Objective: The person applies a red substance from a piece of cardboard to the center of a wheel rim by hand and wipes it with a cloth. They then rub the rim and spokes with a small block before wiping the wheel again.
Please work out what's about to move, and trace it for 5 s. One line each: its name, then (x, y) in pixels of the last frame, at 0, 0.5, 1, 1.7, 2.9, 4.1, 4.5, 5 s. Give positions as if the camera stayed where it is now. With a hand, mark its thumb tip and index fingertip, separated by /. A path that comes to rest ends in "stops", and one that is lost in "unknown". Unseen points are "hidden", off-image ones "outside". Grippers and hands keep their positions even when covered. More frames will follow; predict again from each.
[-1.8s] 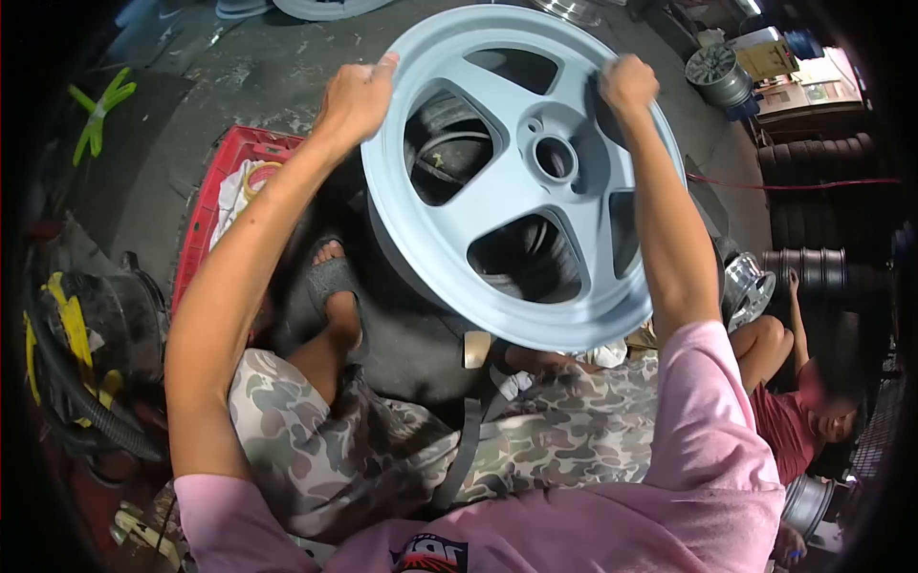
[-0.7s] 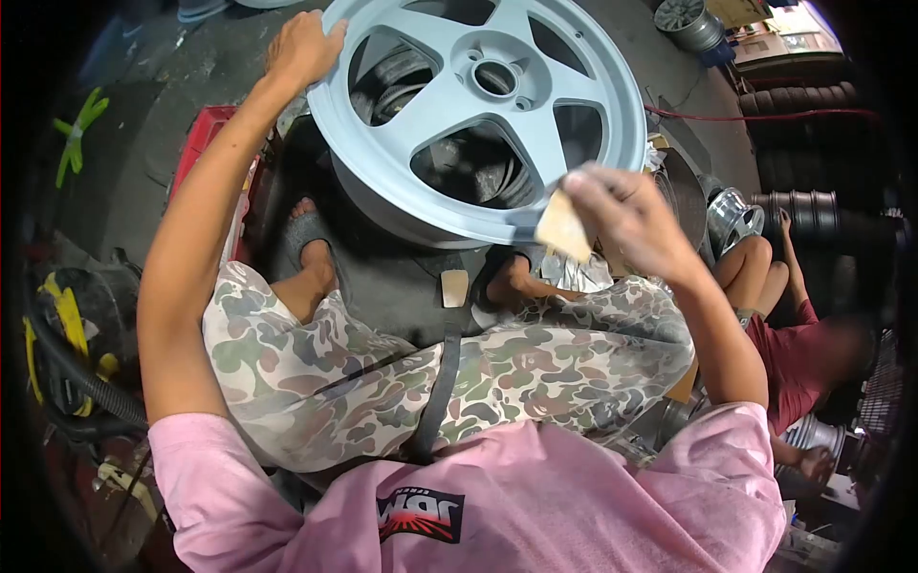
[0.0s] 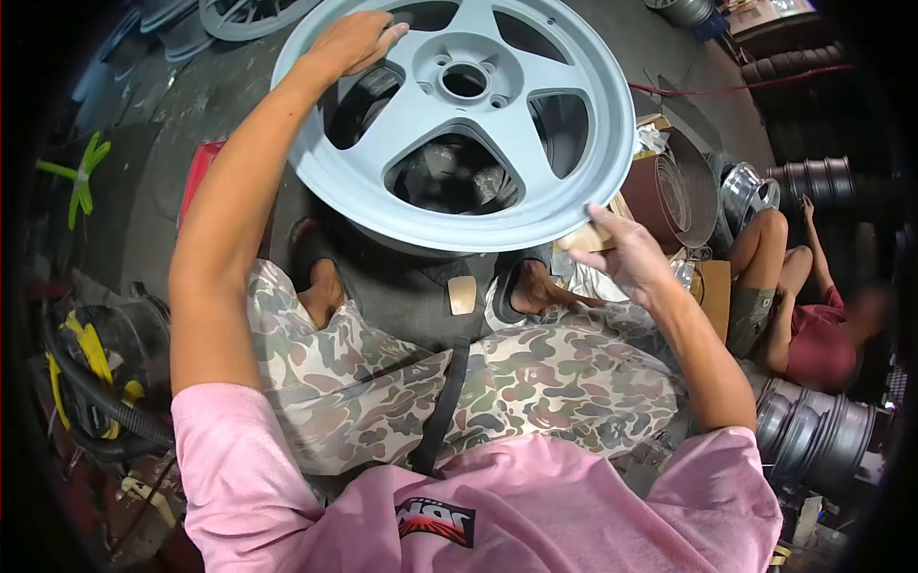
pale blue five-spoke wheel rim: (455, 103) (463, 105) (456, 119) (449, 119) (446, 123) (446, 120) (458, 115) (458, 115)
small beige sanding block: (585, 238) (642, 149) (558, 223) (475, 230) (561, 212) (415, 216) (384, 189) (341, 146)
left hand: (403, 27)/(385, 22) (409, 65)/(359, 67) (404, 129)/(364, 99) (401, 129)/(362, 97) (398, 131)/(361, 99) (361, 69)/(353, 65) (314, 64)/(306, 70) (314, 64)/(313, 73)
right hand: (596, 204)/(575, 210) (636, 143)/(625, 155) (560, 225)/(562, 219) (485, 230)/(488, 227) (570, 240)/(557, 222) (434, 221)/(417, 209) (393, 191)/(384, 184) (354, 148)/(352, 143)

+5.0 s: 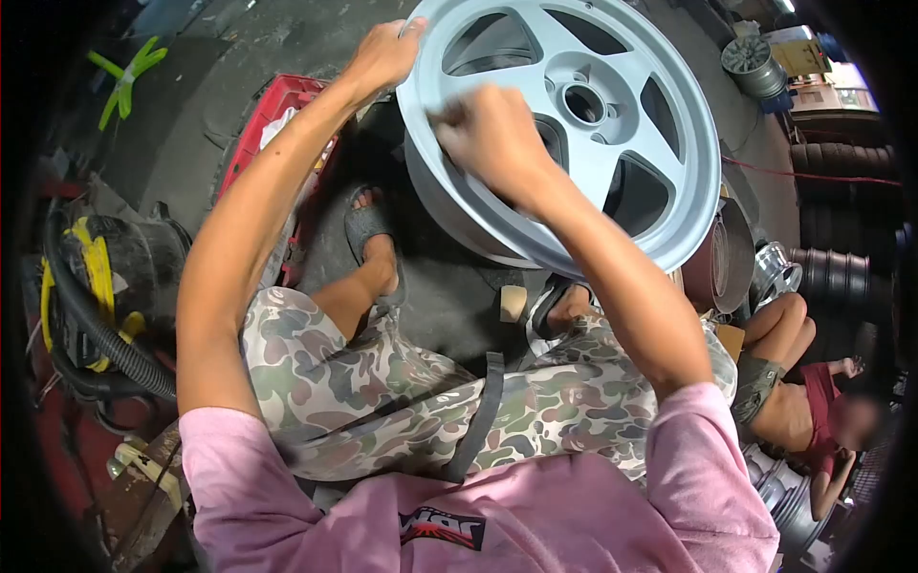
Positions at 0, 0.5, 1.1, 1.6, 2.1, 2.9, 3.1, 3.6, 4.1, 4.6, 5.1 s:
pale blue five-spoke wheel rim: (558, 126) (558, 125) (554, 124) (554, 127) (556, 125) (560, 122) (557, 122) (559, 122) (557, 123) (577, 129) (608, 144)
small beige sanding block: (440, 117) (435, 67) (427, 53) (435, 13) (553, 235) (526, 226) (438, 162) (405, 134) (465, 203) (536, 253) (666, 229)
left hand: (426, 21)/(415, 32) (420, 18)/(416, 39) (403, 17)/(404, 43) (398, 16)/(400, 42) (400, 18)/(400, 43) (398, 21)/(400, 40) (392, 21)/(399, 42) (399, 22)/(420, 50) (406, 26)/(419, 43) (437, 116)/(428, 91) (544, 303)/(514, 245)
right hand: (455, 125)/(452, 119) (442, 79)/(444, 76) (426, 69)/(435, 74) (432, 30)/(432, 25) (576, 250)/(554, 234) (544, 242)/(523, 230) (471, 178)/(450, 156) (424, 154)/(426, 131) (484, 220)/(470, 194) (564, 272)/(552, 240) (669, 241)/(667, 234)

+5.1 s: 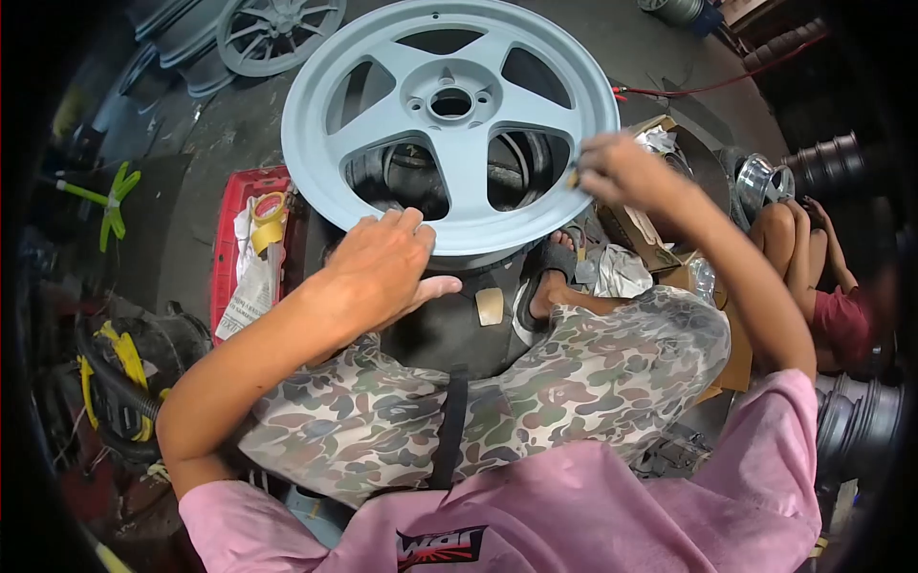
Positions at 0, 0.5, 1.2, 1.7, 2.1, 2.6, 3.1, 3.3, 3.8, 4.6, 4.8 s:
pale blue five-spoke wheel rim: (450, 126) (445, 126) (440, 131) (437, 134) (435, 139) (436, 143) (441, 137) (449, 133) (451, 128) (435, 123) (434, 116)
small beige sanding block: (574, 176) (539, 210) (581, 142) (490, 224) (475, 229) (407, 221) (421, 230) (400, 234) (589, 75) (610, 232) (585, 208)
left hand: (448, 287)/(409, 247) (426, 277)/(396, 244) (385, 275)/(361, 213) (385, 270)/(367, 211) (390, 269)/(375, 223) (380, 264)/(373, 229) (383, 272)/(369, 243) (367, 273)/(349, 234) (442, 272)/(431, 234) (359, 155)/(317, 117) (363, 152)/(309, 132)
right hand: (580, 185)/(580, 180) (555, 208)/(551, 203) (581, 168)/(576, 166) (504, 233)/(506, 225) (496, 230)/(481, 223) (444, 228)/(433, 222) (444, 236)/(436, 231) (416, 245)/(414, 238) (593, 104)/(598, 103) (619, 197)/(593, 205) (593, 176)/(571, 188)

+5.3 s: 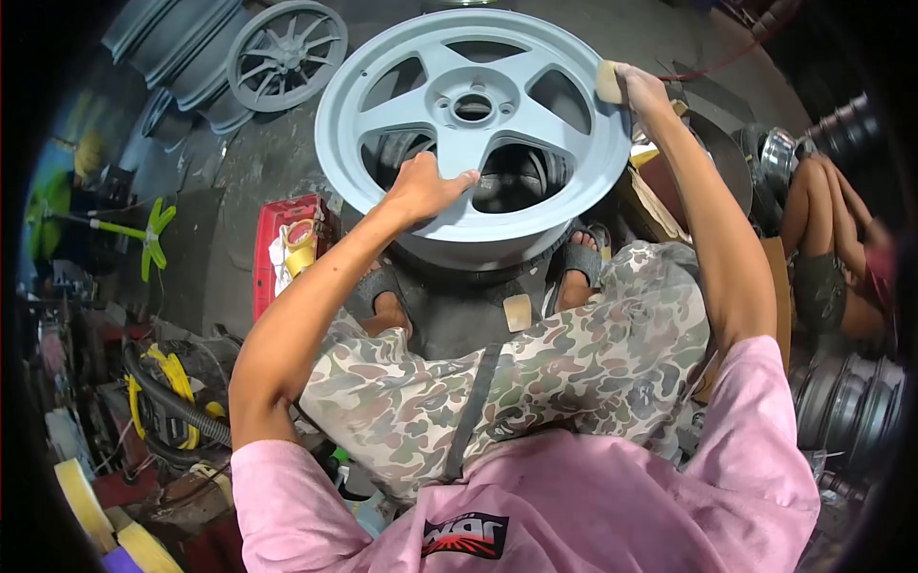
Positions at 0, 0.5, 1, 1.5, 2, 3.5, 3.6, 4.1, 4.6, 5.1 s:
pale blue five-spoke wheel rim: (472, 129) (478, 137) (480, 141) (474, 146) (474, 147) (478, 151) (480, 150) stops
small beige sanding block: (610, 82) (511, 134) (458, 199) (472, 148) (427, 199) (369, 143) (367, 118) (374, 148) (376, 114) (369, 153)
left hand: (477, 174)/(432, 179) (352, 118)/(329, 110) (362, 109)/(340, 122) (357, 106)/(334, 123) (354, 97)/(335, 119) (341, 93)/(349, 117) (341, 93)/(352, 117) (353, 90)/(358, 111) stops
right hand: (615, 68)/(605, 72) (518, 151)/(514, 143) (486, 196)/(470, 187) (490, 168)/(471, 157) (449, 210)/(442, 204) (374, 138)/(372, 130) (375, 124)/(368, 115) (389, 153)/(382, 147) (384, 130)/(382, 126) (378, 146)/(371, 145)

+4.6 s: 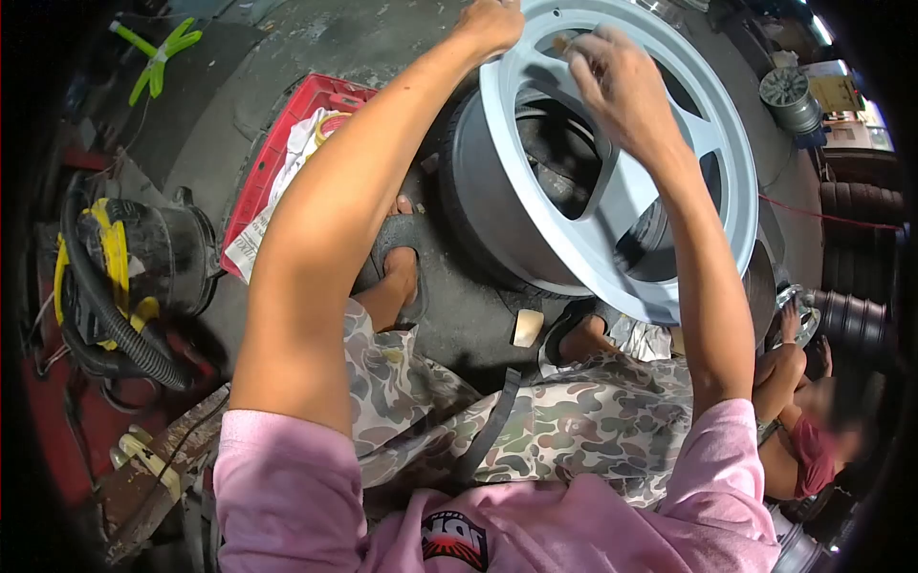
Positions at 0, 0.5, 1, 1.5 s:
small beige sanding block: (565, 46) (513, 84) (515, 63) (549, 211)
right hand: (563, 73)/(557, 65) (533, 84)/(523, 77) (530, 89)/(522, 79) (565, 222)/(553, 211)

